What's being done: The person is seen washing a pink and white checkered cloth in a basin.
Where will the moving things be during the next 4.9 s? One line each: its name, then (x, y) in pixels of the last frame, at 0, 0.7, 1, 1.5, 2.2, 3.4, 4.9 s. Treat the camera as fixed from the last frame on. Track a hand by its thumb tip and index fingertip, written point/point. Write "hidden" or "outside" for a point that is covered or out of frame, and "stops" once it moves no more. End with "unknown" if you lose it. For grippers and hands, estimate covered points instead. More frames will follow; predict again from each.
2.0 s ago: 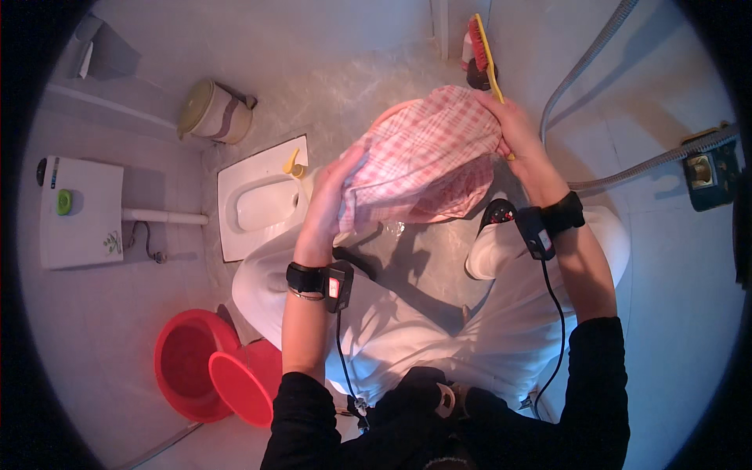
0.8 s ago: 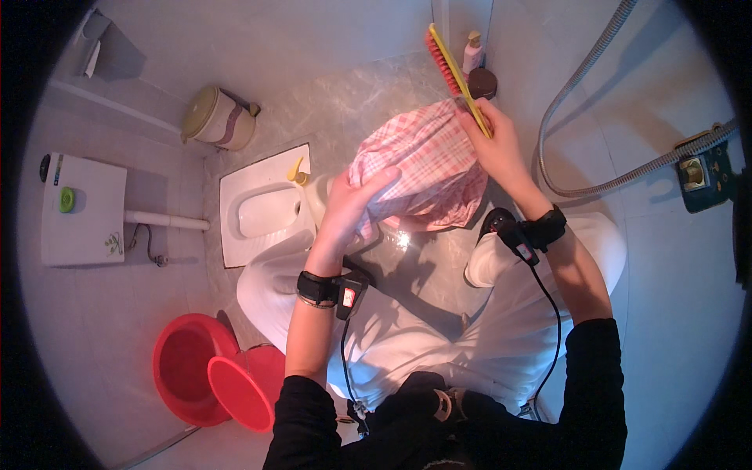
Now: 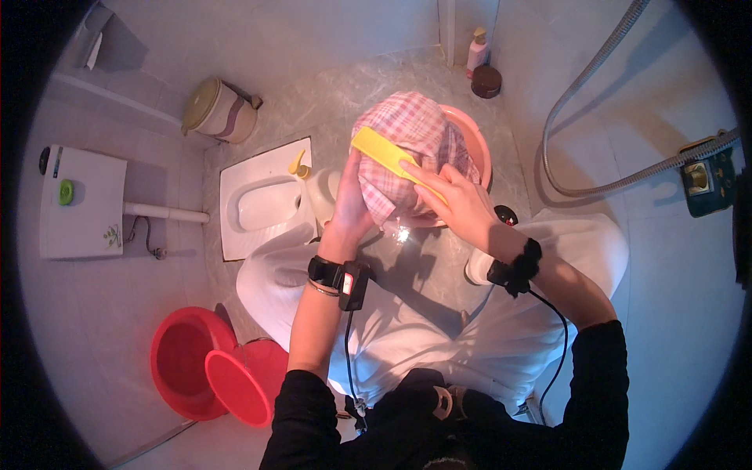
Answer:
pink and white checkered cloth: (405, 153) (392, 167) (384, 144) (400, 182) (407, 167) (401, 167) (398, 164)
yellow scrub brush with red bristles: (397, 163) (398, 179) (399, 137) (416, 161) (398, 153) (403, 139) (397, 156)
left hand: (358, 147)/(394, 142) (356, 144)/(389, 127) (331, 149)/(357, 130) (364, 148)/(388, 137) (365, 159)/(396, 150) (363, 156)/(397, 149) (369, 172)/(380, 164)
right hand: (427, 190)/(413, 163) (417, 186)/(412, 160) (442, 158)/(439, 138) (431, 192)/(425, 170) (423, 182)/(412, 153) (424, 167)/(416, 141) (417, 183)/(407, 154)

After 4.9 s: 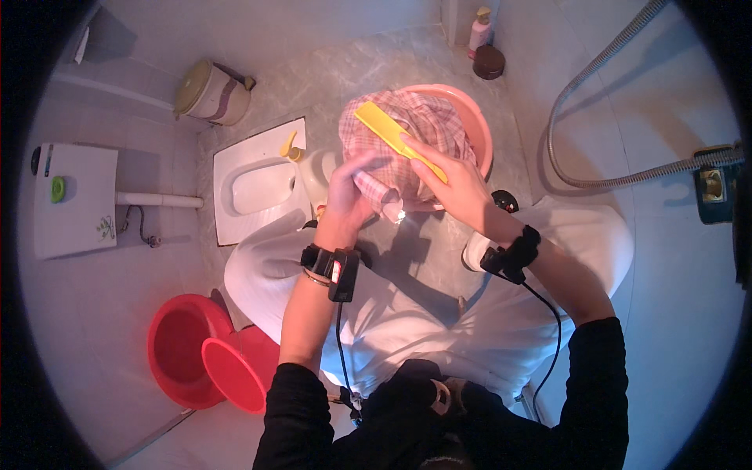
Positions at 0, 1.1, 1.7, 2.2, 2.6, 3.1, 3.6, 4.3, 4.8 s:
pink and white checkered cloth: (399, 147) (419, 148) (413, 153) (409, 157) (421, 146) stops
yellow scrub brush with red bristles: (398, 139) (464, 101) (457, 102) (423, 109) (441, 99) (437, 102) (451, 100) (450, 103) (457, 107)
left hand: (368, 155)/(380, 147) (404, 169)/(400, 156) (373, 136)/(384, 140) (379, 143)/(385, 146) (394, 157)/(381, 135) (403, 163)/(401, 151) (394, 151)/(391, 142) stops
right hand: (418, 167)/(409, 137) (458, 121)/(446, 122) (452, 120)/(444, 109) (431, 144)/(417, 148) (442, 140)/(427, 148) (437, 143)/(424, 149) (445, 135)/(433, 141) stops

